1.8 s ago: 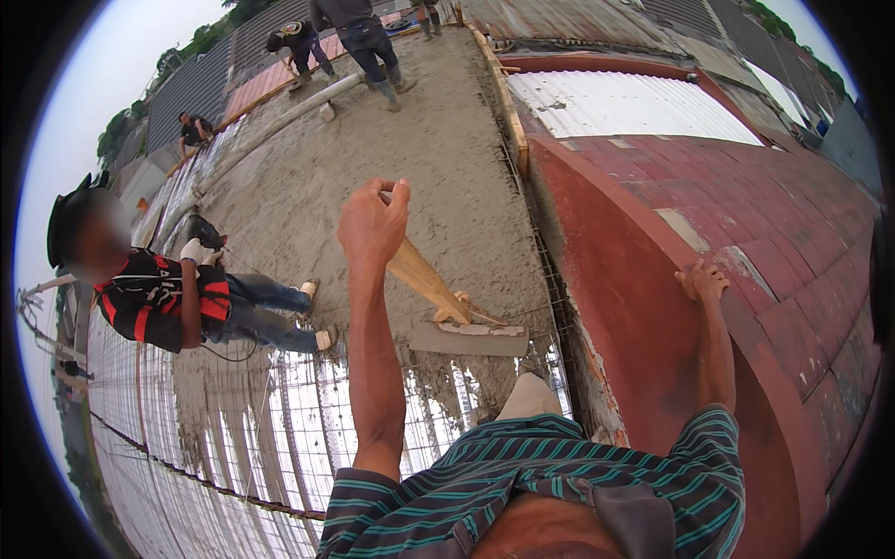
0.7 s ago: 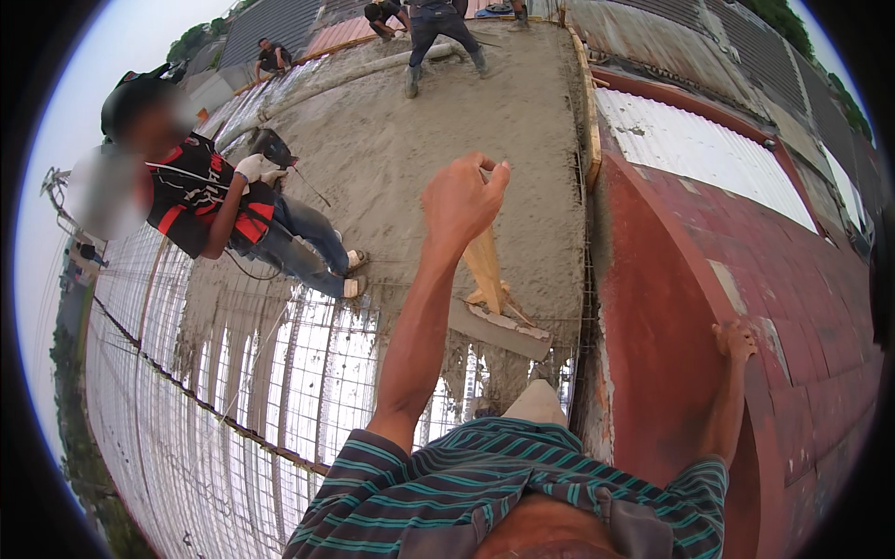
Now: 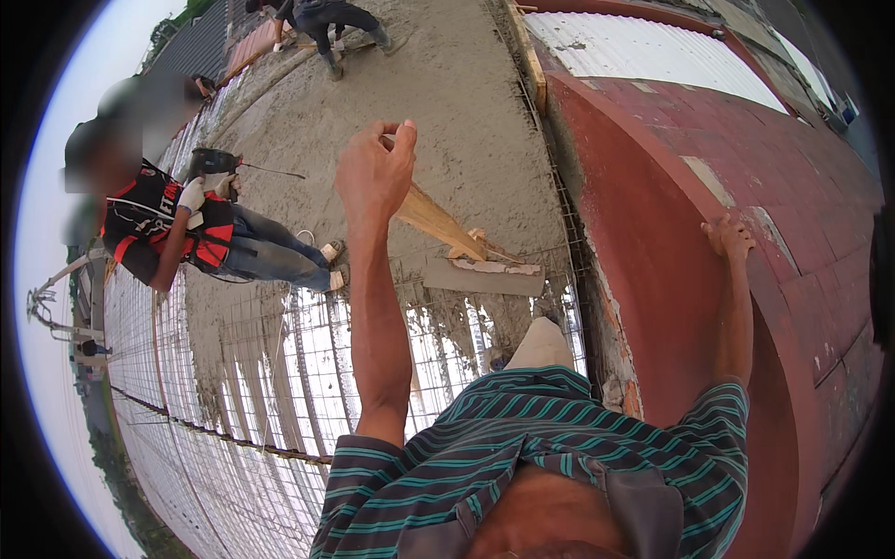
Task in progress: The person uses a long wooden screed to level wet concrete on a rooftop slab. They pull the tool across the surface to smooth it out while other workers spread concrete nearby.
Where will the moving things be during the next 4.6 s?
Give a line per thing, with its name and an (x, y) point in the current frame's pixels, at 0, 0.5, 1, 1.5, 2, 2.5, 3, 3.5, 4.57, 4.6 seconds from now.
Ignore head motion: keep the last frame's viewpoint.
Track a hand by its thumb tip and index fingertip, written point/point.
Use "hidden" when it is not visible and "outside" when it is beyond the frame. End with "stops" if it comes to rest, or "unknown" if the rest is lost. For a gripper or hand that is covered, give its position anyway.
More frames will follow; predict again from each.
long wooden screed: (445, 229) (445, 229) (431, 199) (449, 139) (408, 78) (389, 56) (385, 20) (401, 19) (414, 19) (414, 19)
left hand: (409, 126)/(401, 137) (396, 131)/(395, 136) (373, 133)/(369, 126) (324, 87)/(352, 86) (266, 31)/(282, 27) (330, 43)/(341, 43) (342, 6)/(349, 8) outside outside/(343, 3) outside/(344, 3)
right hand: (706, 226)/(729, 217) (705, 228)/(729, 218) (706, 226)/(729, 214) (707, 213)/(730, 198) (704, 206)/(723, 198) (659, 180)/(687, 170) (552, 101)/(564, 104) (435, 60)/(442, 83) (477, 27)/(484, 38) (476, 28)/(483, 38)

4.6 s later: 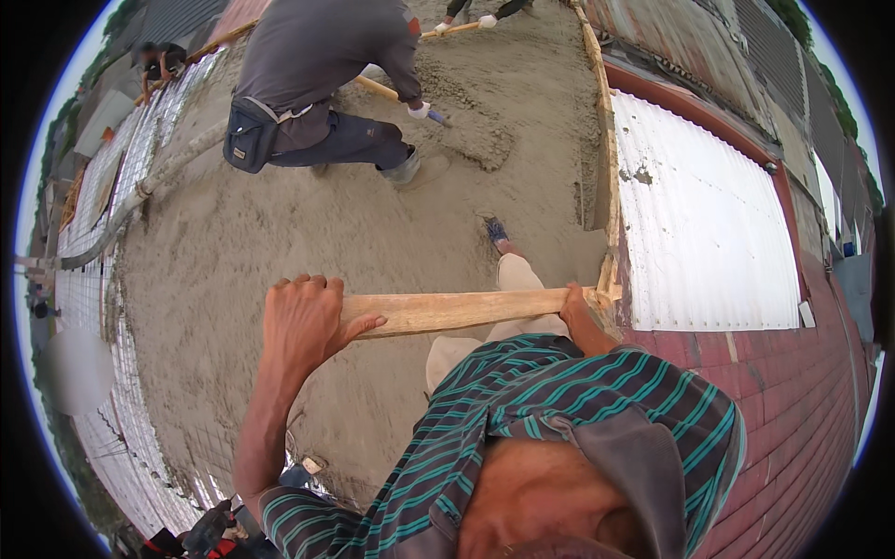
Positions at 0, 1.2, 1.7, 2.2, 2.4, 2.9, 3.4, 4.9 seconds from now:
long wooden screed: (482, 306) (461, 92) (473, 122) (482, 221) (487, 273) (491, 386) (473, 285) (497, 489)
left hand: (378, 324)/(324, 309) (475, 138)/(462, 155) (484, 193)/(475, 210) (479, 325)/(466, 334) (484, 389)/(471, 398) (488, 532)/(469, 537) (494, 383)/(484, 393) outside
right hand: (570, 280)/(568, 291) (454, 104)/(470, 89) (470, 142)/(489, 122) (476, 246)/(501, 222) (480, 303)/(505, 276) (474, 453)/(490, 436) (465, 291)/(486, 268) (490, 491)/(506, 460)

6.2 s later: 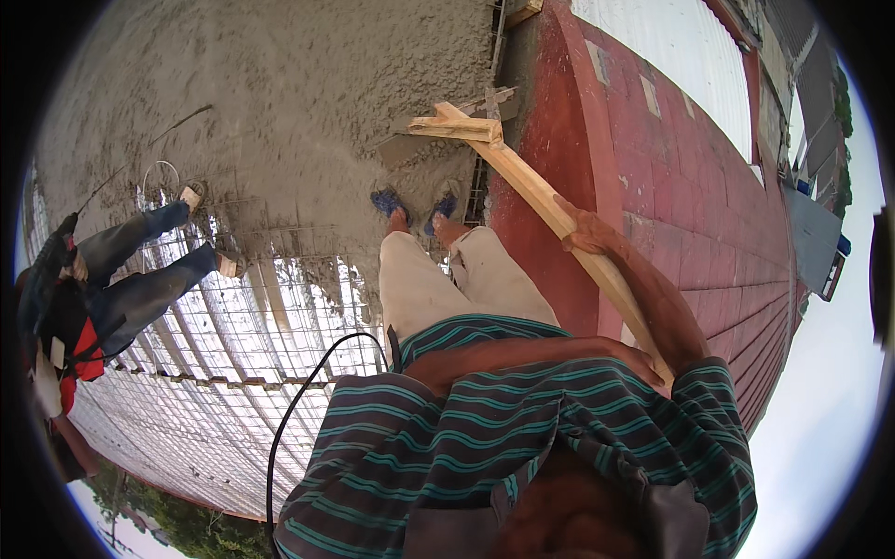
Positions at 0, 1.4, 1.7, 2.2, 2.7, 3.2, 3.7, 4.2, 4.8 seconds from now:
long wooden screed: (545, 204) (454, 206) (477, 247) (424, 213) (412, 197) (453, 285) (443, 304) (373, 235) (445, 308)
left hand: (642, 378)/(629, 383) (453, 184)/(425, 177) (476, 239)/(450, 228) (421, 175)/(399, 164) (409, 177)/(376, 165) (451, 286)/(426, 269) (449, 301)/(422, 276) (373, 193)/(344, 183) (444, 280)/(408, 261)
right hand: (568, 243)/(557, 194) (489, 307)/(496, 263) (506, 361)/(517, 316) (446, 318)/(461, 270) (435, 273)/(441, 232) (475, 383)/(487, 343) (452, 409)/(467, 368) (395, 299)/(403, 257) (472, 387)/(481, 351)

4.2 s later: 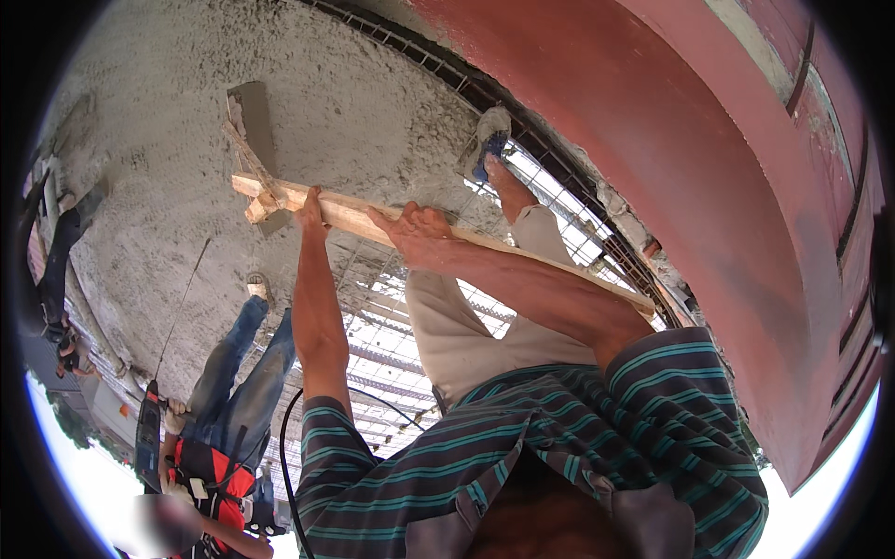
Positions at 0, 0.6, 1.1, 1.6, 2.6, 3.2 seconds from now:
long wooden screed: (350, 215) (488, 197) (552, 207) (435, 231) (434, 231) (283, 220)
left hand: (321, 184)/(306, 203) (468, 167)/(419, 188) (556, 185)/(509, 198) (437, 199)/(395, 228) (372, 297)/(367, 280) (271, 197)/(297, 207)
right hand: (416, 250)/(374, 208) (605, 261)/(572, 207) (681, 298)/(652, 249) (542, 273)/(498, 228) (557, 292)/(524, 223) (409, 270)/(352, 212)

